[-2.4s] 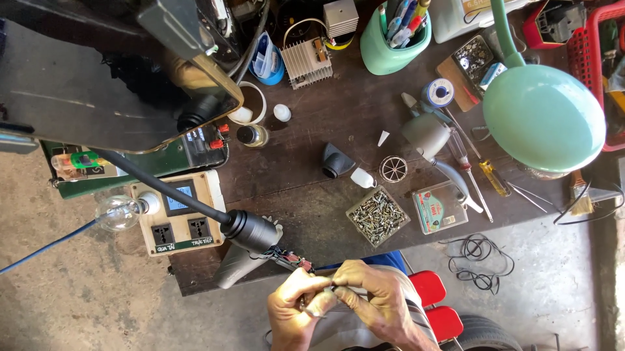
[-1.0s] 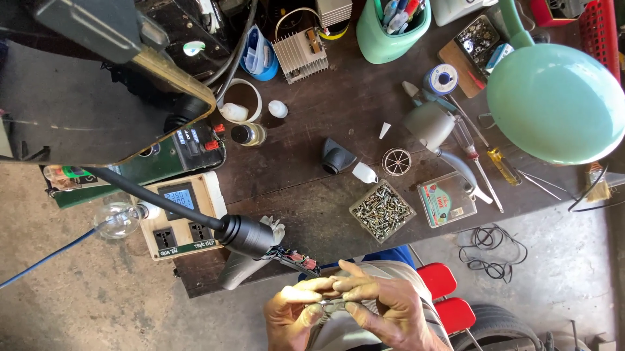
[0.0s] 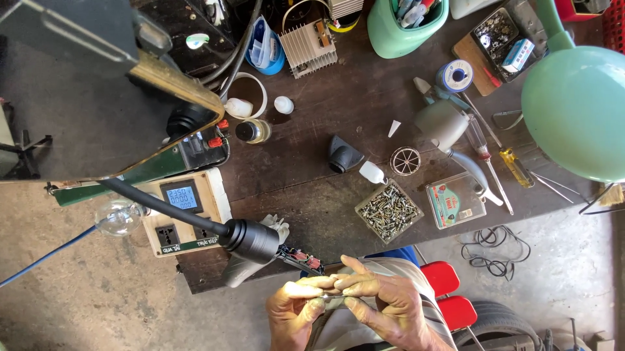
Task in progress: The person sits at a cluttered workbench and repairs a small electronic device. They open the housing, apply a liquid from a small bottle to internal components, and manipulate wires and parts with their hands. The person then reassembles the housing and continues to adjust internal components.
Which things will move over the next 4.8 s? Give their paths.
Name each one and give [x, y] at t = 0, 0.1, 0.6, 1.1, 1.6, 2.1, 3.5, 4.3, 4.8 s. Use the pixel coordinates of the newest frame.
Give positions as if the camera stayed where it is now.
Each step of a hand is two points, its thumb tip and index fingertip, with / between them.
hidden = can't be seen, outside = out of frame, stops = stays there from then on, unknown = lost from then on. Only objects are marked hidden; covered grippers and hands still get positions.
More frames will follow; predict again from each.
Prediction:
small dark part with thin metal strip: [330, 296] [330, 295] [330, 297] [331, 295] [331, 293] [331, 291] [332, 282] [333, 277] [334, 259]
left hand: [321, 303]/[320, 295] [320, 303]/[319, 295] [321, 303]/[318, 296] [324, 300]/[322, 296] [324, 295]/[324, 291] [325, 295]/[325, 291] [325, 286]/[328, 283] [326, 282]/[328, 278] [326, 262]/[329, 260]
right hand: [349, 301]/[343, 294] [349, 301]/[343, 292] [346, 301]/[340, 293] [346, 300]/[342, 295] [349, 298]/[345, 291] [348, 295]/[345, 288] [351, 290]/[342, 280] [345, 284]/[341, 275] [351, 269]/[348, 259]

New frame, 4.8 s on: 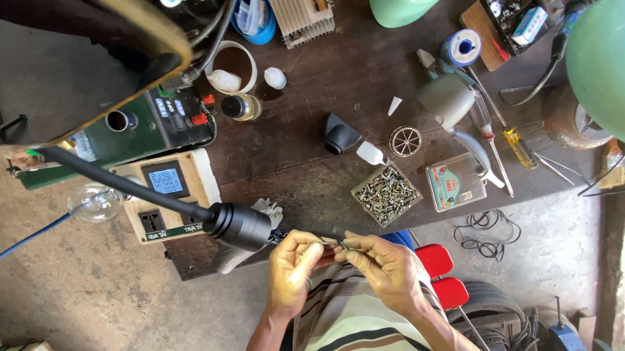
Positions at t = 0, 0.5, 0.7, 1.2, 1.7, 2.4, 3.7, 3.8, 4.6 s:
small dark part with thin metal strip: [330, 244] [332, 263] [327, 268] [327, 273] [325, 272] [325, 276] [326, 276] [326, 276] [326, 262]
left hand: [321, 248]/[324, 246] [322, 265]/[326, 260] [316, 270]/[318, 266] [318, 275]/[318, 271] [317, 274]/[317, 270] [318, 279]/[318, 275] [324, 279]/[326, 275] [324, 279]/[325, 276] [320, 266]/[321, 265]
right hand: [348, 254]/[344, 244] [342, 264]/[343, 255] [338, 278]/[338, 267] [339, 281]/[338, 272] [337, 280]/[337, 273] [337, 282]/[336, 276] [339, 281]/[337, 279] [339, 282]/[337, 279] [335, 272]/[333, 264]

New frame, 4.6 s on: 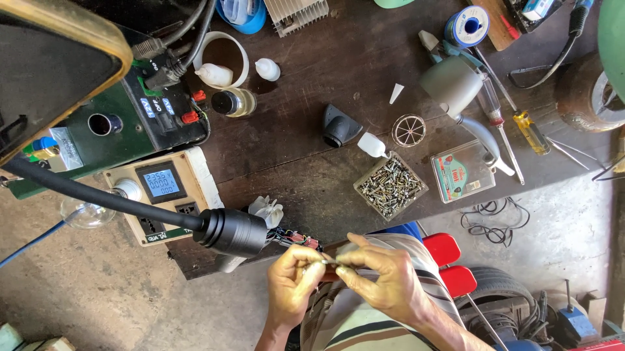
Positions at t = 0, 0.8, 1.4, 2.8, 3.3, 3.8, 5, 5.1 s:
small dark part with thin metal strip: [328, 261] [330, 249] [330, 243] [331, 200] [328, 198] [325, 202] [332, 195] [331, 194]
left hand: [322, 265]/[323, 264] [325, 250]/[328, 253] [326, 244]/[327, 247] [330, 206]/[332, 197] [325, 204]/[324, 198] [327, 208]/[319, 207] [329, 197]/[328, 196] [329, 197]/[328, 195]
right hand: [338, 271]/[336, 263] [343, 254]/[342, 249] [341, 243]/[341, 245] [341, 200]/[346, 201] [343, 199]/[342, 198] [340, 202]/[341, 195] [342, 190]/[348, 192] [343, 190]/[348, 193]

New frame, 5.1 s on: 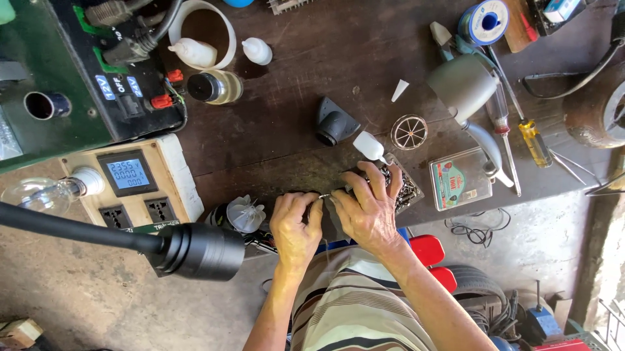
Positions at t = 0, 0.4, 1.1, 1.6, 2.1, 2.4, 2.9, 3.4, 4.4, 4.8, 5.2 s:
small dark part with thin metal strip: [321, 197] [324, 196] [324, 214] [326, 212] [328, 210] [328, 209] [330, 209] [330, 210] [328, 248] stops
white glue bottle with thin nozzle: [368, 145] [368, 145] [368, 145] [368, 145] [368, 145] [368, 145] [368, 145] [368, 145] [396, 221] [409, 248] [408, 249]
short curved wire piece: [328, 195] [330, 195] [330, 207] [332, 207] [333, 207] [334, 206] [334, 206] [338, 207] [346, 208] stops
left hand: [318, 199]/[317, 197] [321, 198]/[319, 198] [320, 219]/[321, 218] [323, 219]/[323, 217] [324, 217]/[324, 217] [324, 216]/[326, 216] [326, 217]/[330, 216] [331, 218]/[328, 213] [329, 244]/[313, 242] stops
right hand: [334, 194]/[340, 196] [337, 194]/[339, 197] [339, 198]/[335, 200] [336, 202]/[335, 204] [335, 202]/[336, 204] [335, 201]/[337, 204] [339, 201]/[337, 204] [340, 212]/[344, 205] [395, 228]/[399, 209] [407, 257]/[401, 235] [408, 255]/[402, 236]

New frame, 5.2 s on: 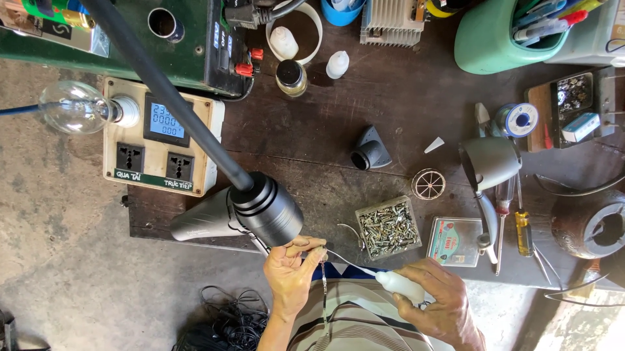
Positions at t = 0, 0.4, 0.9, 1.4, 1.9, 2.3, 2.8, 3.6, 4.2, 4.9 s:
small dark part with thin metal strip: [323, 257] [324, 258] [324, 258] [325, 258] [324, 258] [324, 257] [324, 257] [317, 251] [311, 280] [304, 299]
white glue bottle with thin nozzle: [399, 285] [397, 286] [398, 288] [398, 290] [400, 293] [400, 293] [400, 293] [412, 185] [400, 170] [400, 170]
left hand: [323, 253]/[308, 252] [324, 253]/[311, 249] [325, 253]/[310, 254] [326, 253]/[321, 248] [323, 253]/[310, 254] [324, 252]/[314, 250] [325, 252]/[315, 252] [321, 253]/[317, 248] [309, 287]/[305, 285] [307, 306]/[302, 302]
right hand: [396, 292]/[397, 271] [392, 291]/[395, 273] [393, 293]/[394, 274] [393, 294]/[394, 275] [395, 295]/[396, 276] [396, 296]/[394, 276] [396, 297]/[396, 279] [407, 193]/[426, 180] [410, 196]/[426, 190] [349, 228]/[352, 227]

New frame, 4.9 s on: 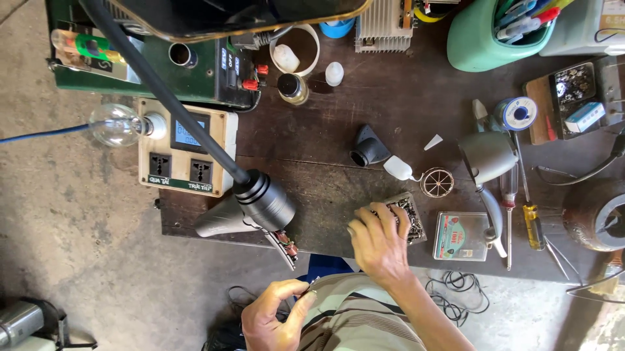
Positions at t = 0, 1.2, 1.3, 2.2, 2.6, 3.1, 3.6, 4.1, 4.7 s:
small dark part with thin metal strip: [309, 287] [344, 265] [342, 264] [338, 265] [324, 270] [320, 273] [323, 278] [326, 282] [327, 285]
short curved wire piece: hidden [340, 266] [341, 264] [345, 265] [332, 269] [327, 272] [327, 278] [328, 282] [329, 285]
left hand: [311, 293]/[307, 290] [334, 272]/[334, 272] [333, 272]/[334, 268] [323, 276]/[324, 268] [310, 279]/[309, 271] [305, 282]/[304, 276] [307, 290]/[308, 281] [312, 291]/[312, 286] [314, 291]/[313, 289]
right hand: [352, 224]/[355, 223] [354, 270]/[355, 263] [359, 269]/[359, 264] [366, 267]/[364, 262] [349, 270]/[350, 265] [345, 275]/[343, 270] [345, 279]/[344, 277] [346, 284]/[346, 281] [346, 285]/[346, 281]

